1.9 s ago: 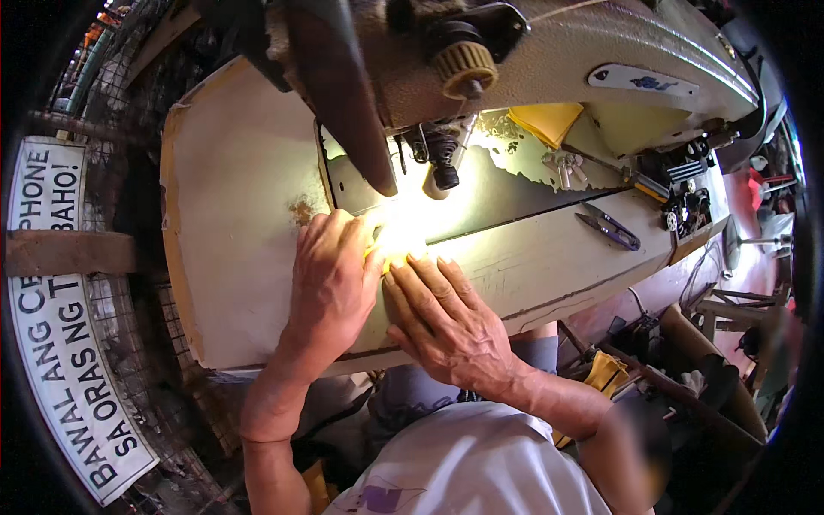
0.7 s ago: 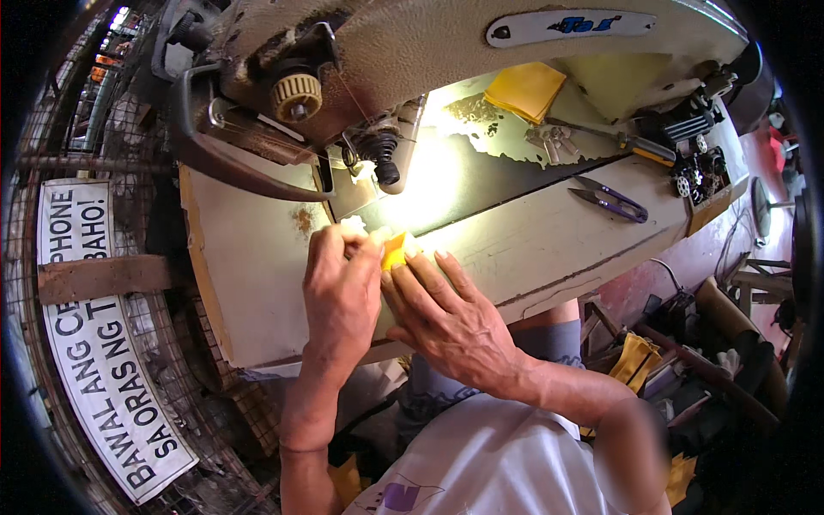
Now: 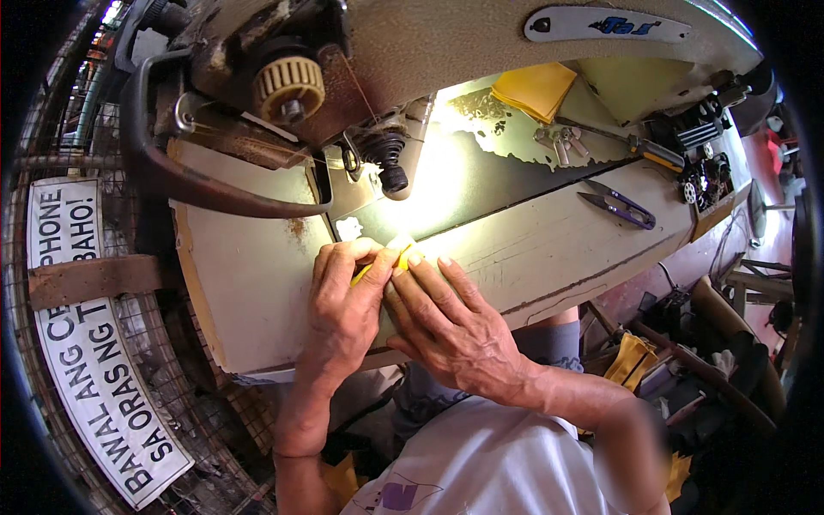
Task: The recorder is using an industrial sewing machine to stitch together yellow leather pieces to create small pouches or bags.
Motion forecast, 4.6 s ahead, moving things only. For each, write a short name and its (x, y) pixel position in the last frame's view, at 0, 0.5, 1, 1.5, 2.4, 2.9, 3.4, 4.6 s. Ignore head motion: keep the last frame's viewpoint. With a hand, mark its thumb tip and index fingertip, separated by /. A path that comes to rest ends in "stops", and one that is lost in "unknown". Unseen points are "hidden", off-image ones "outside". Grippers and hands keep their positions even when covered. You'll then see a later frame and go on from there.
folded yellow leather strip: (386, 263) (387, 263) (392, 259) (379, 218) (387, 211) (388, 211) (388, 209) (360, 164)
folded yellow leather strip: hidden hidden hidden (347, 136) (347, 136) (347, 136) (347, 136) (337, 120)
left hand: (381, 270)/(397, 241) (382, 286)/(401, 245) (388, 288)/(400, 246) (363, 245)/(375, 218) (376, 259)/(384, 227) (375, 255)/(392, 219) (377, 258)/(391, 222) (362, 230)/(375, 194)
right hand: (402, 344)/(393, 296) (399, 343)/(394, 293) (428, 317)/(407, 276) (420, 229)/(399, 210) (443, 203)/(432, 186) (442, 245)/(414, 227) (465, 266)/(420, 235) (415, 249)/(398, 192)

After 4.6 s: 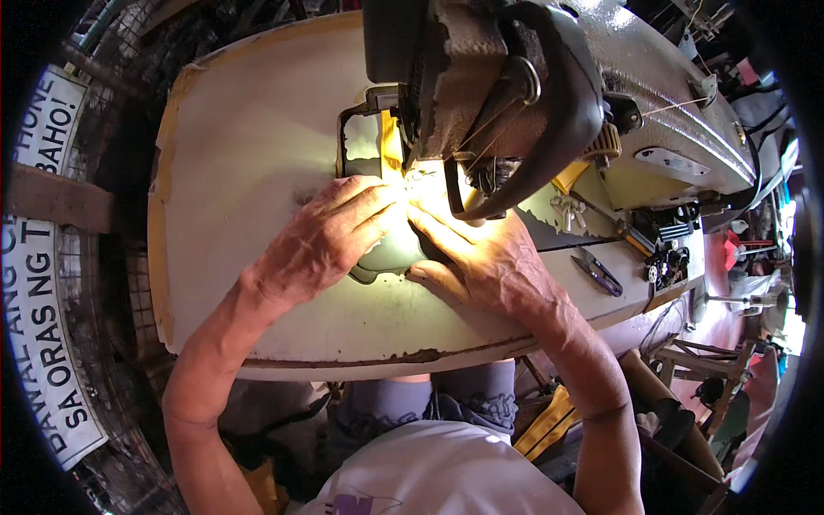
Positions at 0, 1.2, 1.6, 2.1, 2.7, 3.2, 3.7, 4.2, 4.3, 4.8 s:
folded yellow leather strip: (394, 174) (391, 138) (391, 138) (389, 134) (341, 204) (338, 175) (339, 182) stops
folded yellow leather strip: (389, 124) hidden hidden hidden hidden (397, 226) (407, 232) stops
black sewing machine handwheel: (752, 174) (746, 157) (747, 156) (752, 167) (751, 167) (752, 180) stops
left hand: (374, 239)/(399, 208) (379, 208)/(399, 185) (377, 205)/(400, 183) (380, 202)/(402, 184) (422, 245)/(407, 215) (361, 228)/(378, 207) (371, 247)/(393, 220) (367, 264)/(399, 244) (367, 265)/(398, 246) (381, 270)/(402, 256)
right hand: (422, 270)/(421, 212) (735, 111)/(728, 91) (735, 117)/(727, 94) (764, 164)/(768, 151) (753, 191)/(748, 181) (437, 267)/(425, 233) (435, 265)/(421, 228) (438, 274)/(416, 236) (436, 280)/(418, 242) (437, 290)/(422, 245)

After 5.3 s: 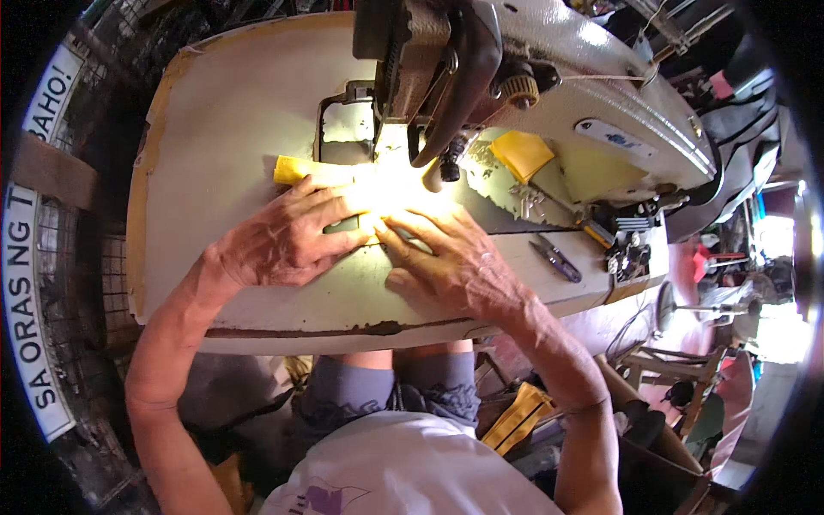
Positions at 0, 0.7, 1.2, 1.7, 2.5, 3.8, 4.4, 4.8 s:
folded yellow leather strip: (317, 171) (315, 161) (314, 141) (316, 123) (321, 114) (309, 120) (343, 174) (349, 169)
folded yellow leather strip: (382, 206) (376, 190) (369, 169) (370, 146) (370, 138) (364, 136) hidden hidden
black sewing machine handwheel: (712, 174) (712, 174) (712, 174) (712, 174) (712, 153) (709, 168) stops
left hand: (342, 246)/(368, 232) (340, 243)/(356, 219) (342, 224)/(361, 198) (339, 210)/(362, 187) (351, 195)/(368, 168) (349, 189)/(357, 164) (360, 230)/(362, 195) (365, 221)/(368, 180)
right hand: (397, 279)/(385, 234) (391, 275)/(386, 220) (385, 260)/(389, 201) (722, 199)/(725, 169) (702, 128)/(694, 104) (686, 185)/(708, 175) (411, 252)/(403, 213) (385, 233)/(382, 185)

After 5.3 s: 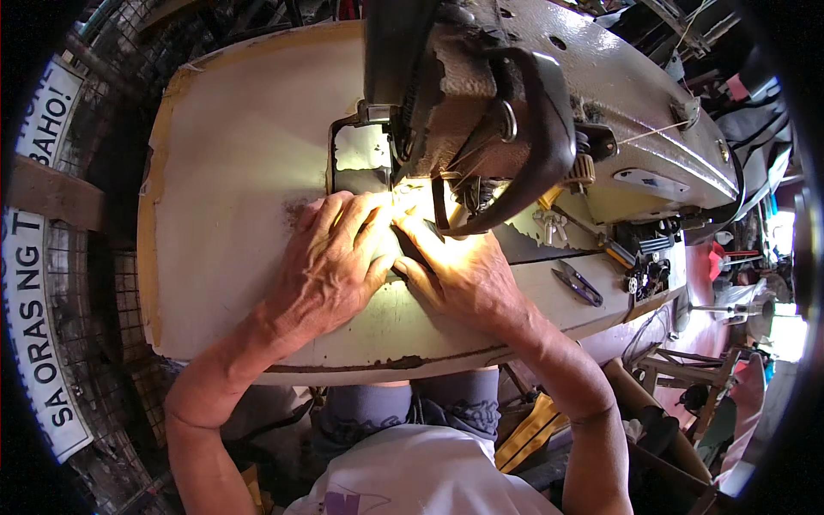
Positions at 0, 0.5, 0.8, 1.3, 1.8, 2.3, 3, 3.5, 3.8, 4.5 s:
folded yellow leather strip: (372, 191) (379, 184) (372, 188) (382, 184) (362, 196) (385, 225) stops
folded yellow leather strip: hidden hidden hidden (354, 278) (325, 253) (389, 287) (397, 285) (404, 294) (410, 300) (412, 289)
purple thread snips: (578, 283) (578, 283) (578, 283) (578, 283) (578, 283) (578, 283) (567, 272) (436, 245) hidden hidden
left hand: (385, 258)/(385, 223) (379, 235)/(385, 197) (375, 229)/(383, 193) (372, 225)/(378, 193) (344, 259)/(345, 207) (389, 309)/(390, 267) (372, 304)/(390, 283) (390, 316)/(398, 294) (398, 324)/(399, 307) (406, 325)/(409, 304)
right hand: (406, 267)/(401, 216) (622, 270)/(633, 231) (744, 157)/(743, 142) (722, 183)/(730, 160) (741, 194)/(750, 182) (477, 306)/(477, 279) (569, 280)/(572, 266) (457, 266)/(457, 252) (447, 268)/(437, 256) (441, 268)/(429, 247)

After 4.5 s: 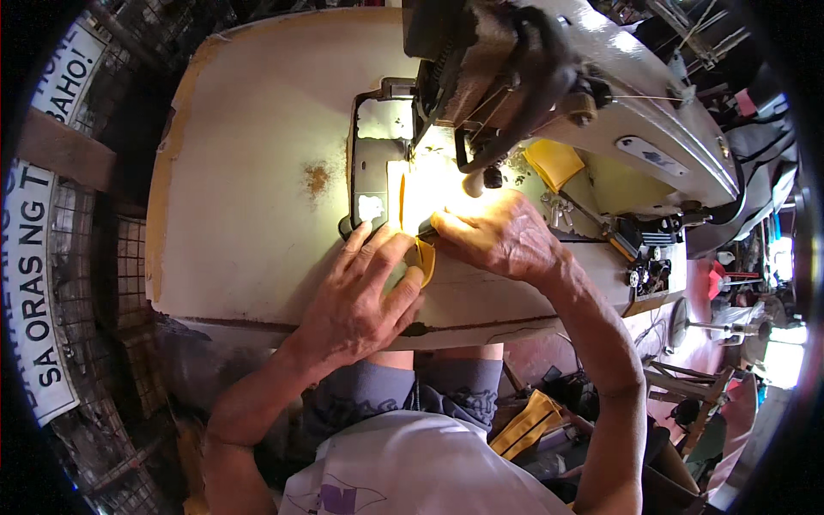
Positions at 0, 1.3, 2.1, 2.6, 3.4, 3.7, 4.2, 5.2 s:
folded yellow leather strip: (421, 260) (418, 253) (508, 351) (640, 256) (625, 187) (619, 181) (588, 185) (586, 179)
stack of yellow leather pieces: (552, 162) (552, 162) (552, 162) (565, 161) (566, 165) (560, 159) (528, 154) (530, 170)
left hand: (412, 296)/(417, 274) (416, 292)/(404, 280) (453, 334)/(468, 323) (529, 194)/(544, 179) (535, 179)/(536, 172) (544, 178)/(554, 166) (506, 203)/(525, 183) (395, 230)/(404, 202)
right hand: (450, 243)/(440, 221) (425, 240)/(425, 219) (484, 355)/(491, 307) (618, 287)/(634, 264) (628, 225)/(633, 200) (623, 214)/(629, 188) (601, 205)/(596, 178) (436, 285)/(416, 244)

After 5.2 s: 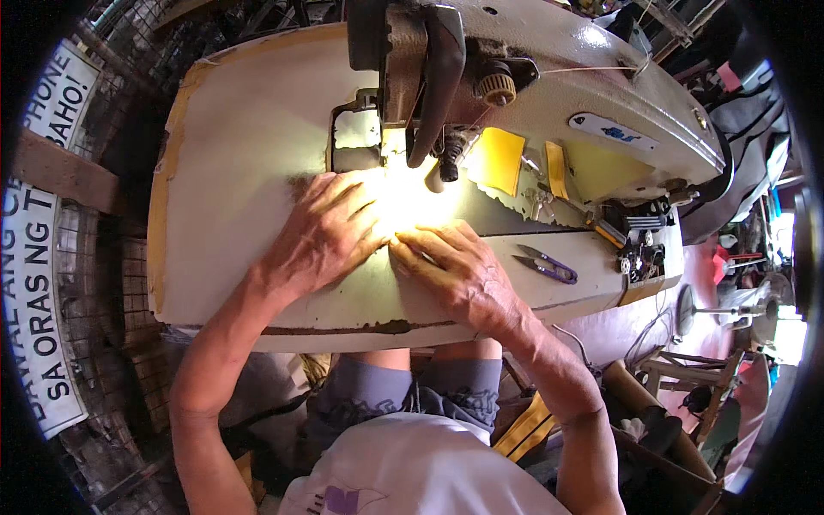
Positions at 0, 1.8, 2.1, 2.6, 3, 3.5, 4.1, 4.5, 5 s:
folded yellow leather strip: (390, 206) (378, 179) (373, 152) (372, 133) (373, 131) (374, 134) stops
flat yellow leather piece: hidden hidden hidden hidden (495, 167) (494, 168) (391, 255) (388, 259) (395, 255)
left hand: (377, 233)/(384, 205) (368, 228)/(381, 209) (368, 209)/(378, 189) (367, 189)/(377, 169) (368, 185)/(378, 168) (360, 182)/(373, 155) (388, 233)/(391, 216) (380, 252)/(390, 231) (375, 270)/(388, 250)
right hand: (421, 284)/(397, 245) (401, 268)/(397, 227) (396, 255)/(394, 205) (501, 276)/(502, 255) (524, 209)/(531, 188) (504, 192)/(508, 180) (382, 311)/(385, 283) (421, 303)/(405, 268) (418, 250)/(420, 237)

